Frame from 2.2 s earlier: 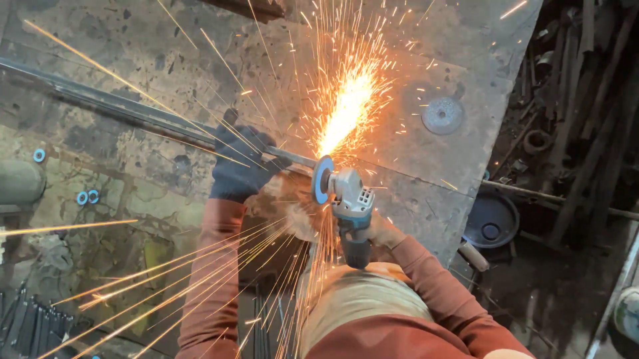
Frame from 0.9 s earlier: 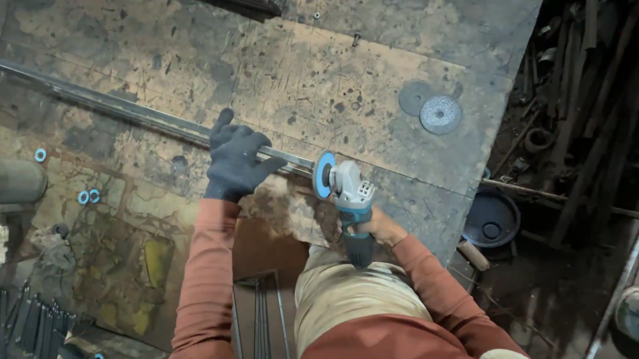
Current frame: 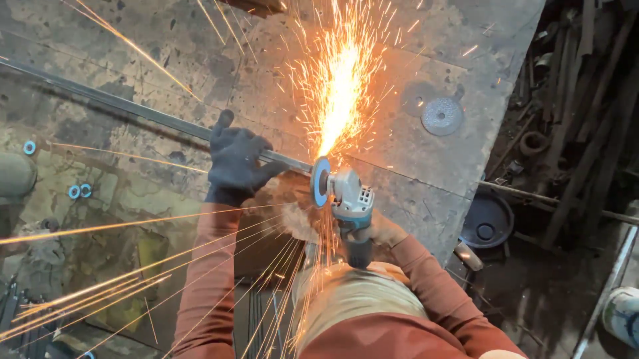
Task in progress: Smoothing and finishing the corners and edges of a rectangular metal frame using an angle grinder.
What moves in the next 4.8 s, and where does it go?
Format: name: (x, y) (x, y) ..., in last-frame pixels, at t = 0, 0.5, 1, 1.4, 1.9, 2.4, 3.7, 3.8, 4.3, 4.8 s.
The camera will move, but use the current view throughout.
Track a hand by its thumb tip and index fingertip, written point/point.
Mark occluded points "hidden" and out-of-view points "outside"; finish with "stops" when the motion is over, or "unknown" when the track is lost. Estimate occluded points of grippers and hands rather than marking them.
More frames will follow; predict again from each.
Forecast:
teal angle grinder with blue disc: (351, 207) (356, 202) (356, 204) (357, 201) (357, 200) (359, 193) (358, 194) (356, 194) (363, 192) (358, 208)
rectangular metal frame: (150, 114) (153, 121) (152, 118) (154, 115) (156, 117) (157, 115) (154, 113) (155, 113) (153, 114) (162, 118)
left hand: (289, 166)/(269, 149) (283, 162)/(266, 151) (283, 163)/(267, 148) (285, 160)/(266, 150) (284, 164)/(266, 150) (286, 161)/(268, 147) (289, 158)/(271, 136) (286, 158)/(269, 140) (288, 161)/(271, 146) (288, 159)/(270, 146)
right hand: (352, 241)/(339, 217) (352, 230)/(341, 207) (351, 235)/(338, 205) (352, 234)/(337, 199) (348, 227)/(340, 197) (347, 219)/(343, 191) (345, 219)/(341, 192) (344, 218)/(341, 191) (350, 215)/(350, 196) (354, 237)/(345, 213)

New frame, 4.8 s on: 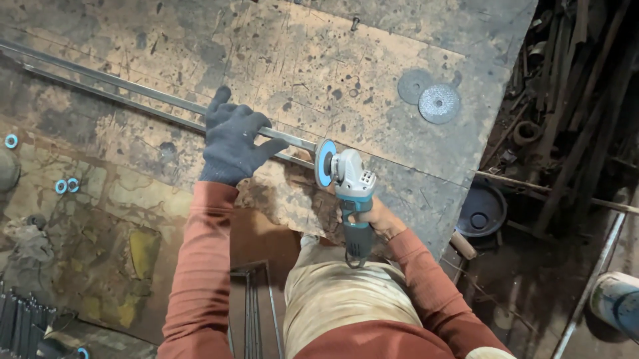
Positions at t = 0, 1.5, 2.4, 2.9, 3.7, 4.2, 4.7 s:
teal angle grinder with blue disc: (353, 194) (356, 196) (351, 197) (330, 204) (341, 299) (309, 307) (310, 312)
rectangular metal frame: (150, 100) (155, 92) (199, 75) (198, 89) (213, 136) (259, 161) (261, 162)
left hand: (286, 145)/(266, 130) (289, 141)/(271, 128) (284, 111)/(287, 95) (273, 121)/(270, 110) (271, 200)/(267, 189) (273, 239)/(271, 232) (270, 242)/(265, 235)
right hand: (350, 223)/(341, 199) (353, 224)/(341, 200) (327, 213)/(336, 192) (301, 218)/(316, 199) (313, 314)/(345, 292) (278, 322)/(294, 306) (276, 322)/(309, 305)

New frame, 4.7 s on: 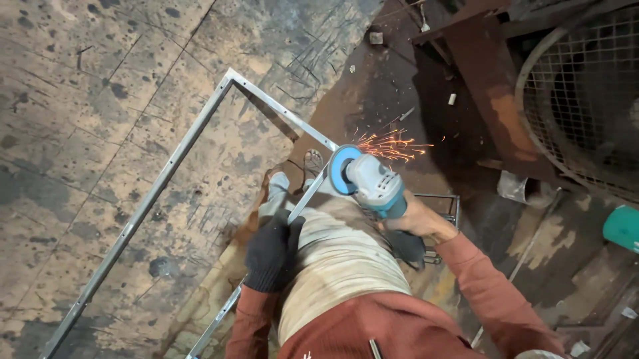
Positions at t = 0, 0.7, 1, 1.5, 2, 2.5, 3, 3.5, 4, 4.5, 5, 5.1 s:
teal angle grinder with blue disc: (379, 191) (390, 180) (373, 157) (402, 182) (380, 158) (406, 174) (406, 176) (404, 167) (389, 161) (392, 154) (413, 177) (412, 177)
rectangular metal frame: (200, 214) (196, 224) (189, 235) (192, 234) (192, 241) (195, 236) (212, 231) (216, 247) (219, 307) (196, 285) (185, 254) (177, 253)
left hand: (301, 220)/(291, 224) (298, 218)/(291, 225) (301, 214)/(292, 222) (297, 218)/(287, 227) (301, 220)/(289, 225) (295, 223)/(285, 221) (303, 223)/(289, 226) (302, 225)/(287, 234) (281, 214)/(265, 214) (266, 213)/(247, 204) (279, 237)/(261, 234) (278, 239)/(260, 244)
right hand: (380, 228)/(371, 190) (400, 214)/(390, 194) (384, 185)/(382, 162) (414, 213)/(404, 190) (390, 175)/(377, 167) (417, 197)/(398, 186) (421, 199)/(394, 184) (422, 192)/(396, 186) (403, 194)/(380, 175) (403, 192)/(381, 155) (420, 222)/(406, 186) (416, 224)/(402, 191)

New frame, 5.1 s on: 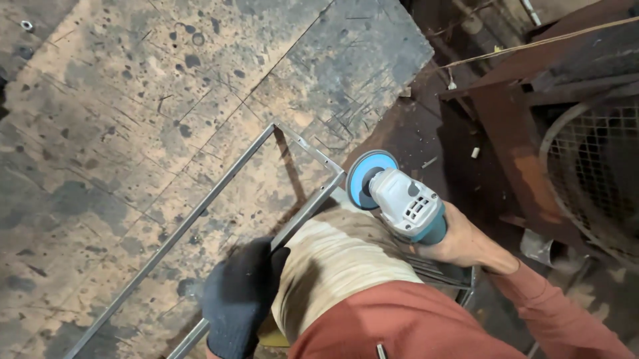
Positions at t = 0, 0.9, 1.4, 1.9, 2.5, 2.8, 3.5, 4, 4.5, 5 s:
teal angle grinder with blue disc: (410, 209) (412, 205) (391, 198) (310, 173) (301, 162) (301, 162) (271, 145) (266, 137) (269, 139) (284, 141)
rectangular metal frame: (200, 254) (197, 255) (127, 269) (137, 271) (169, 231) (186, 221) (208, 219) (218, 206) (216, 211) (197, 194)
left hand: (285, 252)/(269, 255) (282, 254)/(269, 253) (202, 186)/(180, 185) (217, 191)/(202, 183) (225, 194)/(209, 193) (225, 192)/(211, 195) (250, 214)/(234, 216) (270, 215)/(254, 213) (270, 209)/(253, 207) (229, 161)/(213, 167)
right hand: (411, 253)/(401, 222) (428, 237)/(401, 218) (400, 236)/(385, 209) (317, 200)/(315, 165) (299, 189)/(297, 163) (301, 186)/(299, 169) (275, 175)/(275, 153) (262, 164)/(267, 168) (271, 160)/(277, 163) (283, 164)/(281, 148)

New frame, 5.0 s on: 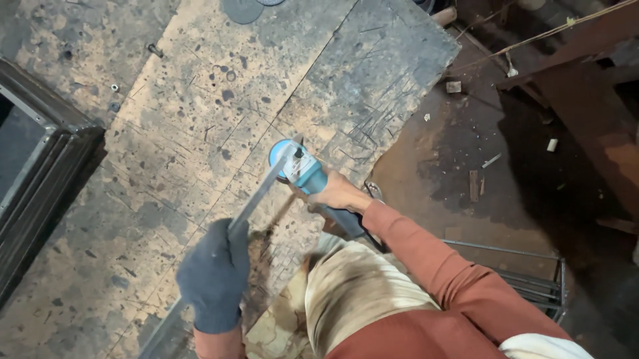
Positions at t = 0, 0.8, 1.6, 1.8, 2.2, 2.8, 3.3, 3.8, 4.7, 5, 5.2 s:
teal angle grinder with blue disc: (310, 177) (288, 160) (310, 164) (318, 163) (343, 169) (386, 171) (397, 164) (408, 172) (411, 195) (397, 203) (392, 203)
rectangular metal frame: (215, 254) (248, 259) (188, 254) (170, 244) (143, 256) (147, 256) (89, 285) (184, 313) (204, 294) (165, 297) (166, 291)
left hand: (240, 223)/(230, 227) (324, 259)/(314, 257) (202, 182)/(197, 181) (164, 163)/(160, 166) (149, 136)/(142, 144) (248, 223)/(234, 214) (142, 245)/(132, 235) (265, 273)/(251, 283) (282, 266)/(265, 250) (247, 242)/(236, 224) (246, 242)/(241, 224)
right hand: (308, 201)/(309, 182) (278, 181)/(282, 169) (306, 188)/(310, 165) (320, 192)/(318, 163) (347, 195)/(346, 168) (384, 202)/(384, 188) (390, 195)/(392, 182) (401, 206)/(406, 189) (407, 230)/(415, 206) (392, 242)/(393, 216) (387, 244)/(387, 217)

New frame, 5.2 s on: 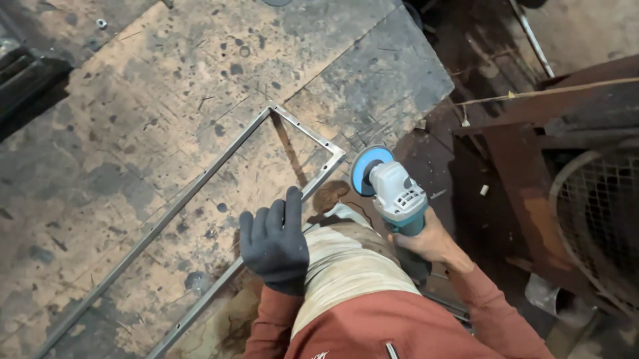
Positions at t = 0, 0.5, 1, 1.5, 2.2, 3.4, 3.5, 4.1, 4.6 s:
teal angle grinder with blue disc: (400, 201) (391, 203) (385, 206) (390, 205) (389, 203) (383, 208) stops
rectangular metal frame: (190, 249) (197, 238) (195, 234) (198, 231) (215, 220) (219, 215) (219, 216) (230, 210) (230, 210)
left hand: (291, 208)/(290, 188) (296, 199)/(294, 188) (296, 201)/(292, 195) (295, 201)/(296, 189) (296, 188)/(297, 180) (298, 199)/(299, 183) (298, 194)/(298, 183) (303, 197)/(302, 185) (303, 191)/(303, 184)
right hand: (392, 238)/(392, 214) (386, 238)/(384, 214) (385, 241)/(385, 202) (388, 245)/(388, 205) (389, 240)/(386, 214) (387, 245)/(383, 203) stops

